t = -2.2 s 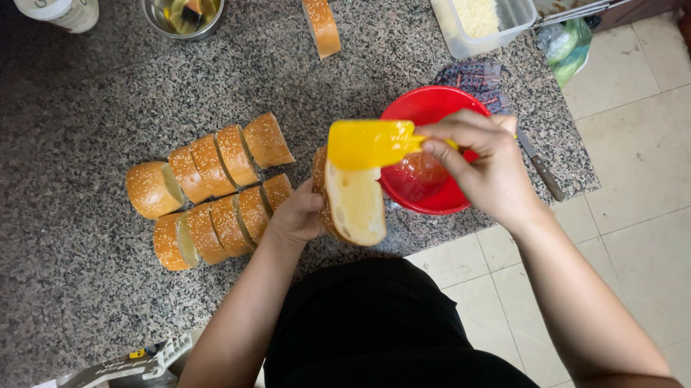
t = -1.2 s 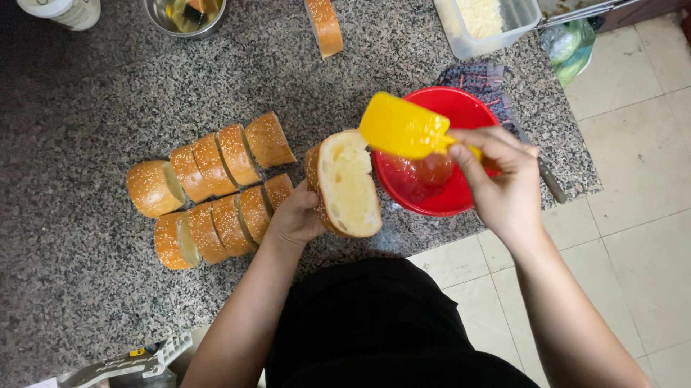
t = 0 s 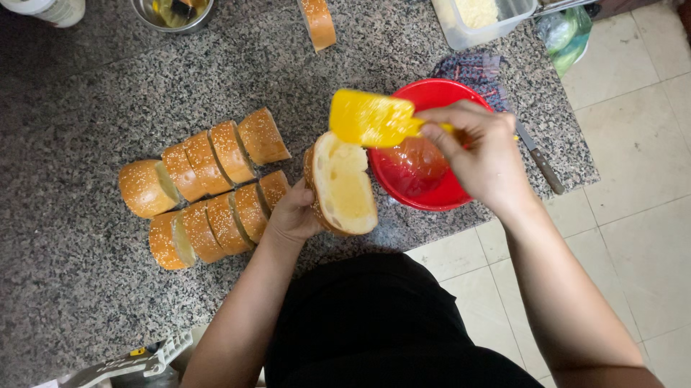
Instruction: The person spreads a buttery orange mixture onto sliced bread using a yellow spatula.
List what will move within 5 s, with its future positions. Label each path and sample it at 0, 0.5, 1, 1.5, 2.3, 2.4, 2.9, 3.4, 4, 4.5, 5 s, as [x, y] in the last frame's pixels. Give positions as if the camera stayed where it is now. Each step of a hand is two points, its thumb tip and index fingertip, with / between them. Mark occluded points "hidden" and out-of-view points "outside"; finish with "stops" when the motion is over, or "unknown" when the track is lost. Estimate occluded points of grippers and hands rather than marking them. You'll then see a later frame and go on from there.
yellow spatula: [393, 122] [382, 181] [431, 102] [440, 141] [436, 140] [430, 138] [423, 138] [424, 133] [424, 140] [424, 138] [413, 153]
sesame bread slice: [341, 184] [336, 173] [338, 178] [322, 167] [314, 117] [311, 117] [299, 118] [286, 118] stops
sesame bread slice: [317, 20] [317, 20] [317, 20] [317, 20] [317, 20] [317, 20] [317, 20] [314, 9] [334, 38] [285, 151] [315, 166]
left hand: [312, 196]/[344, 162] [307, 189]/[338, 160] [310, 192]/[340, 157] [323, 167]/[296, 136] [325, 118]/[284, 79] [326, 119]/[301, 63] [308, 130]/[311, 69] [336, 32]/[289, 18] [326, 49]/[327, 43] [248, 144]/[296, 129] [285, 172]/[324, 142]
right hand: [425, 131]/[421, 119] [419, 179]/[409, 165] [456, 120]/[458, 108] [463, 149]/[462, 140] [458, 148]/[459, 142] [451, 147]/[451, 139] [448, 149]/[442, 133] [451, 139]/[440, 125] [444, 145]/[437, 129] [440, 147]/[437, 132] [421, 163]/[427, 148]

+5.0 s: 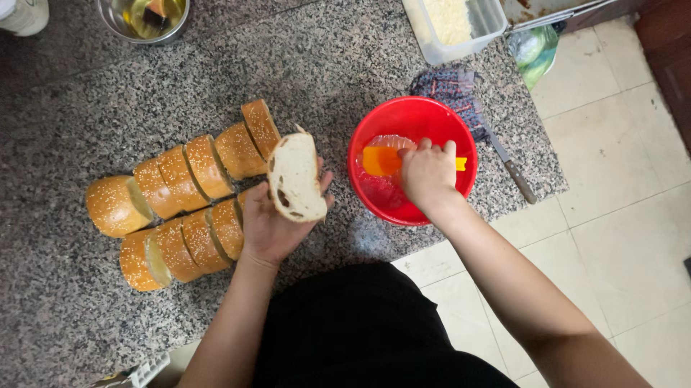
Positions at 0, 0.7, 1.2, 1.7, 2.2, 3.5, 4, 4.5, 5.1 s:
yellow spatula: [392, 162] [382, 163] [402, 157] [416, 164] [396, 183] [406, 168] [426, 138] [420, 140] [418, 137]
sesame bread slice: [296, 177] [310, 176] [307, 175] [340, 166] [350, 167] [349, 175] stops
left hand: [265, 183]/[304, 152] [288, 188]/[323, 157] [283, 187]/[316, 154] [319, 176]/[344, 151] [328, 176]/[357, 156] [341, 197]/[357, 165] [342, 197]/[355, 164] [345, 196]/[356, 162] [338, 194]/[352, 162]
right hand: [400, 171]/[405, 156] [400, 172]/[395, 165] [421, 180]/[420, 158] [439, 191]/[442, 174] [434, 198]/[420, 188] [441, 185]/[438, 168] [454, 163]/[452, 148] stops

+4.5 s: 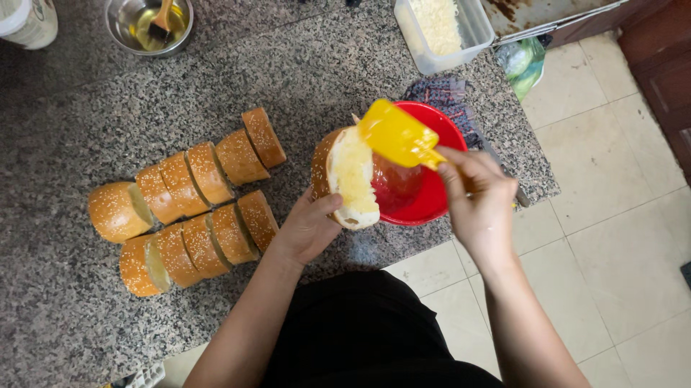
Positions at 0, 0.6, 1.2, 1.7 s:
yellow spatula: [412, 142] [411, 139] [371, 197] [383, 208]
sesame bread slice: [345, 177] [343, 176] [328, 160] [329, 164]
left hand: [340, 196]/[352, 165] [334, 195]/[348, 165] [288, 154]/[337, 142] [291, 149]/[335, 141]
right hand: [439, 167]/[435, 151] [440, 162]/[439, 148] [419, 208]/[406, 197] [424, 207]/[414, 200]

